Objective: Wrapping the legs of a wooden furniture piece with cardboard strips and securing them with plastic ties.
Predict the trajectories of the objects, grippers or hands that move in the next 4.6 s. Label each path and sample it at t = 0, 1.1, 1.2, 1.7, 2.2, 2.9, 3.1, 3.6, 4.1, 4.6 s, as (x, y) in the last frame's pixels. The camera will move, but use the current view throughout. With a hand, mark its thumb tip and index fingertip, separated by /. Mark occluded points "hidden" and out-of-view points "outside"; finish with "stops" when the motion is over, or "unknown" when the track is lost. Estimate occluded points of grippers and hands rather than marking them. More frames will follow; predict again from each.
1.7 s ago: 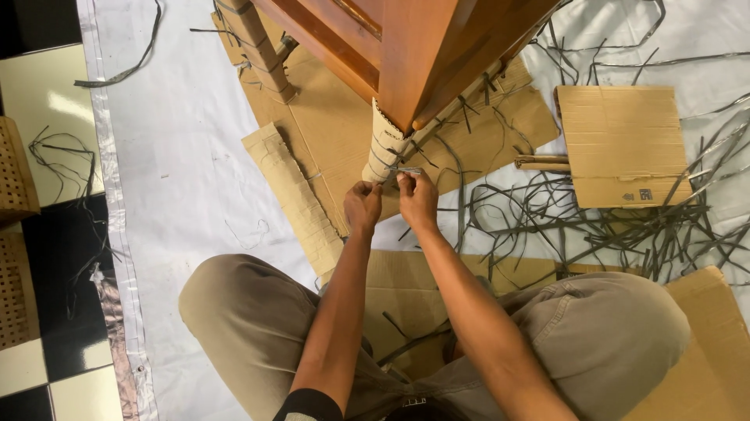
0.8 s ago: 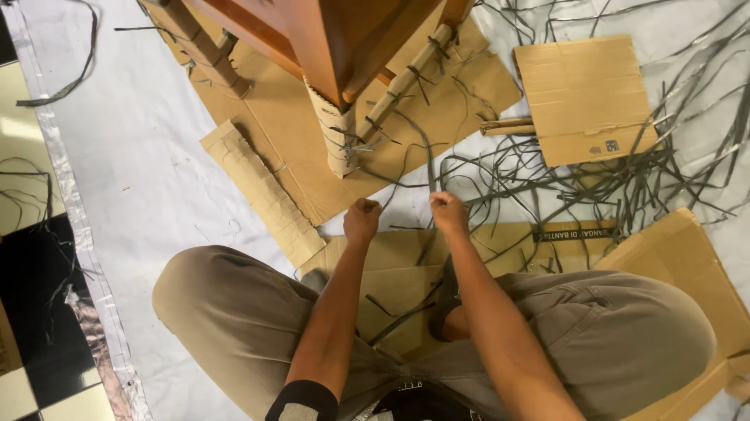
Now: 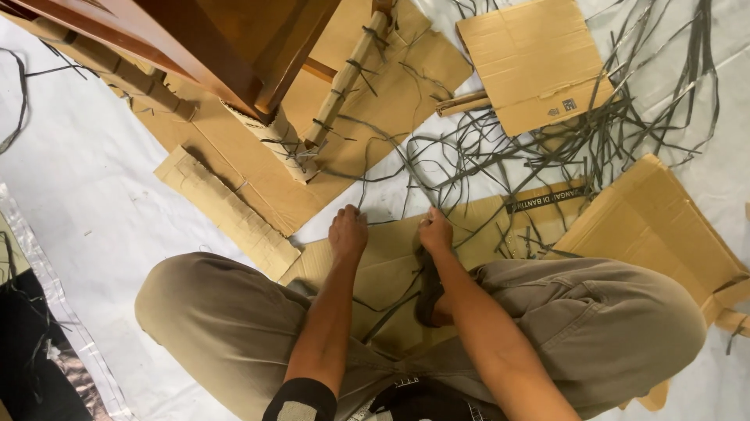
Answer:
thin black plastic tie: (379, 222) (372, 211) (365, 205) (335, 185) (337, 182) (321, 190) (322, 186) (320, 179) (323, 184) (322, 192)
left hand: (362, 218)/(357, 218) (369, 217)/(371, 213) (356, 211)/(359, 206) (299, 196)/(298, 193) (292, 169)/(295, 159) (296, 172)/(293, 168) (293, 171)/(291, 168) (300, 177)/(299, 181) (318, 179)/(314, 178) (319, 189)/(317, 191)
right hand: (423, 221)/(426, 210) (377, 218)/(375, 210) (370, 216)/(371, 213) (372, 193)/(375, 196) (366, 161)/(367, 167) (325, 169)/(326, 168) (339, 167)/(337, 162) (330, 181)/(331, 181) (329, 193)/(327, 188) (320, 205)/(319, 208)

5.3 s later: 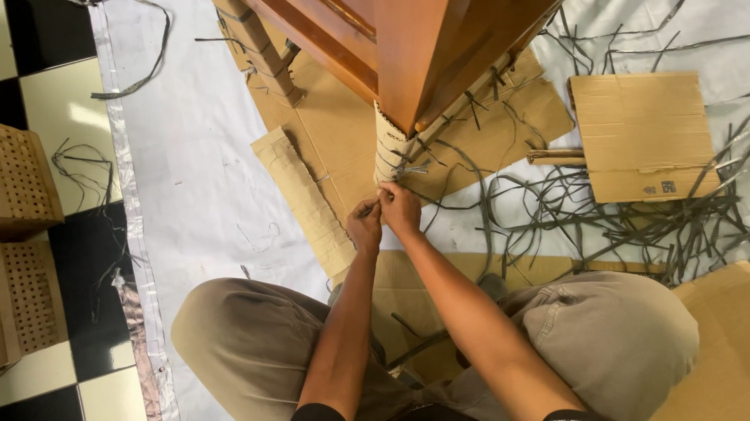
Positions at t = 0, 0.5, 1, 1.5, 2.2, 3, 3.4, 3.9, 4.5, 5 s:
left hand: (382, 204)/(380, 202) (377, 204)/(376, 203) (375, 187)/(380, 190) (362, 181)/(384, 188) (380, 200)/(378, 198) (378, 200)/(375, 202) (389, 203)/(389, 203) (368, 191)/(366, 193) (394, 205)/(393, 205) (393, 210)/(393, 209)
right hand: (379, 192)/(379, 187) (386, 199)/(383, 196) (388, 198)/(386, 196) (387, 196)/(389, 193) (396, 200)/(392, 192) (410, 184)/(413, 184) (408, 190)/(411, 189) (404, 198)/(403, 195) (397, 211)/(396, 208) (391, 196)/(389, 193)

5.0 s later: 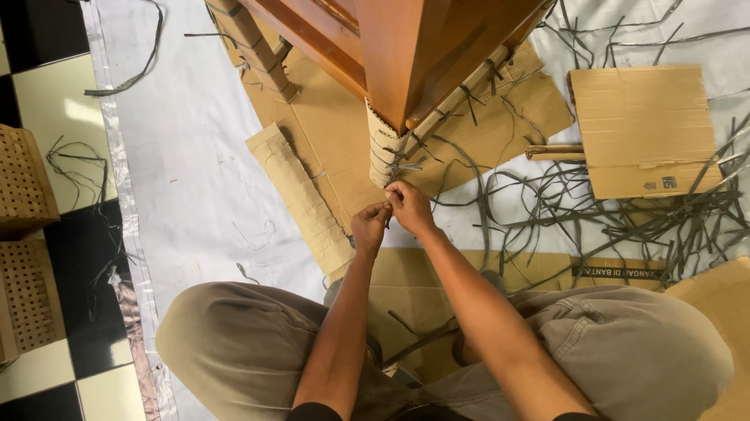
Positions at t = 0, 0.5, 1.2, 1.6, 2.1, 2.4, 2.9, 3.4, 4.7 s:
thin black plastic tie: (388, 199) (382, 192) (387, 188) (385, 187) (384, 190) (383, 188) (385, 192) (386, 189) (388, 183)
left hand: (389, 208)/(390, 207) (371, 191)/(375, 192) (381, 185)/(382, 190) (379, 186)/(382, 191) (383, 196)/(383, 187) (380, 195)/(380, 188) (373, 191)/(376, 191) (384, 193)/(385, 187) (385, 178)/(388, 176)

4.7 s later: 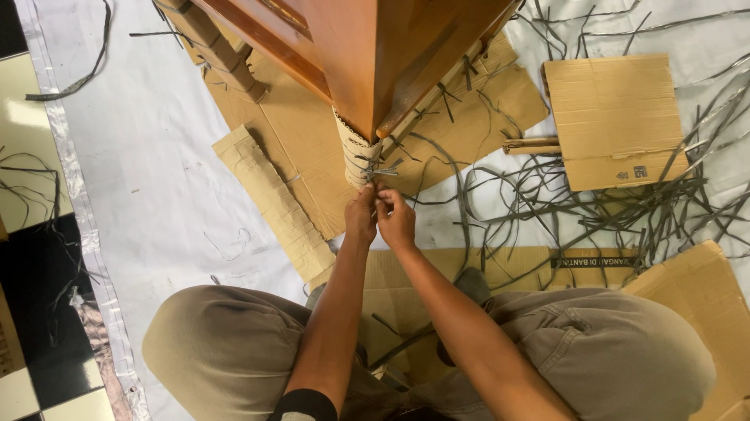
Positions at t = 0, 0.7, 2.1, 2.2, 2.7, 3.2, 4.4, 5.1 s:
left hand: (371, 182)/(374, 180) (368, 185)/(371, 189) (374, 199)/(375, 198) (375, 201)/(375, 200) (366, 211)/(371, 208) (355, 191)/(360, 194) (365, 192)/(365, 193) (366, 195)/(366, 195)
right hand: (377, 201)/(379, 195) (388, 174)/(385, 175) (382, 192)/(388, 193) (373, 193)/(380, 191) (374, 198)/(370, 192) stops

